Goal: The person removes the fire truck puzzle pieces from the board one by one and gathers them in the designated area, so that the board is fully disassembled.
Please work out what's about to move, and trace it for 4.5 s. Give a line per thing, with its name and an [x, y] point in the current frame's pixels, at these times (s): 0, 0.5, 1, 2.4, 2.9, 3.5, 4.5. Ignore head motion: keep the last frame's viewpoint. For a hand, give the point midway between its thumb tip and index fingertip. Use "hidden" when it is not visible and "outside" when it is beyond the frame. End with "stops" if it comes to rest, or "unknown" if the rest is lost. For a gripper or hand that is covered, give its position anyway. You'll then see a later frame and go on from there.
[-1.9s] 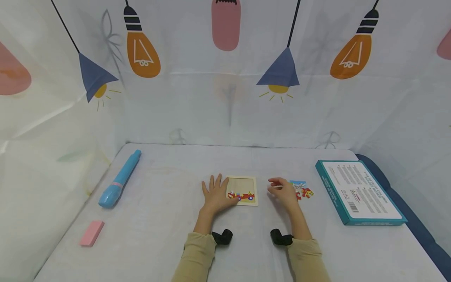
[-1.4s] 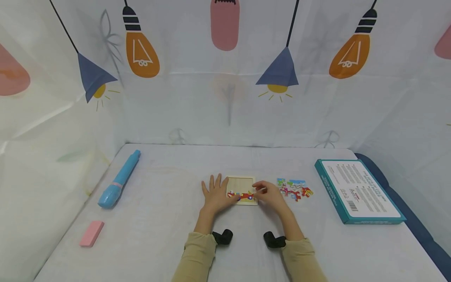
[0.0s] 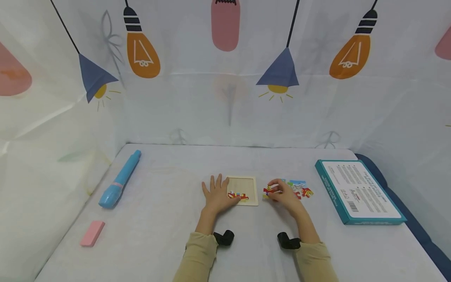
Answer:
fire truck puzzle corner piece with wheel: [268, 192] [285, 195] [295, 199] hidden [311, 206] stops
right hand: [270, 191] [287, 195] [301, 200] [301, 197] [277, 192] [254, 193] [241, 202]

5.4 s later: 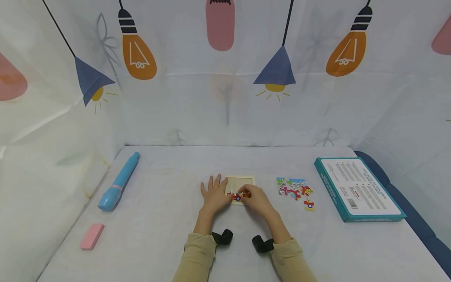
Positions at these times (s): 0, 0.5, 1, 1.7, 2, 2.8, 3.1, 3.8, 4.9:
fire truck puzzle edge piece with wheel: [240, 197] [260, 191] [277, 193] [293, 201] [295, 202] hidden hidden [297, 203] [297, 203]
right hand: [241, 198] [262, 192] [282, 196] [299, 203] [301, 204] [281, 192] [273, 191] [253, 193] [232, 197]

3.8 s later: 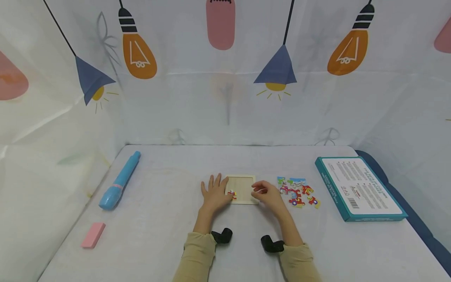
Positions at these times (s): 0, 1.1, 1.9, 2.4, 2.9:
red and yellow puzzle corner piece: [232, 195] [232, 194] [240, 192] [264, 192] [279, 197]
right hand: [254, 193] [232, 196] [242, 190] [266, 191] [282, 195]

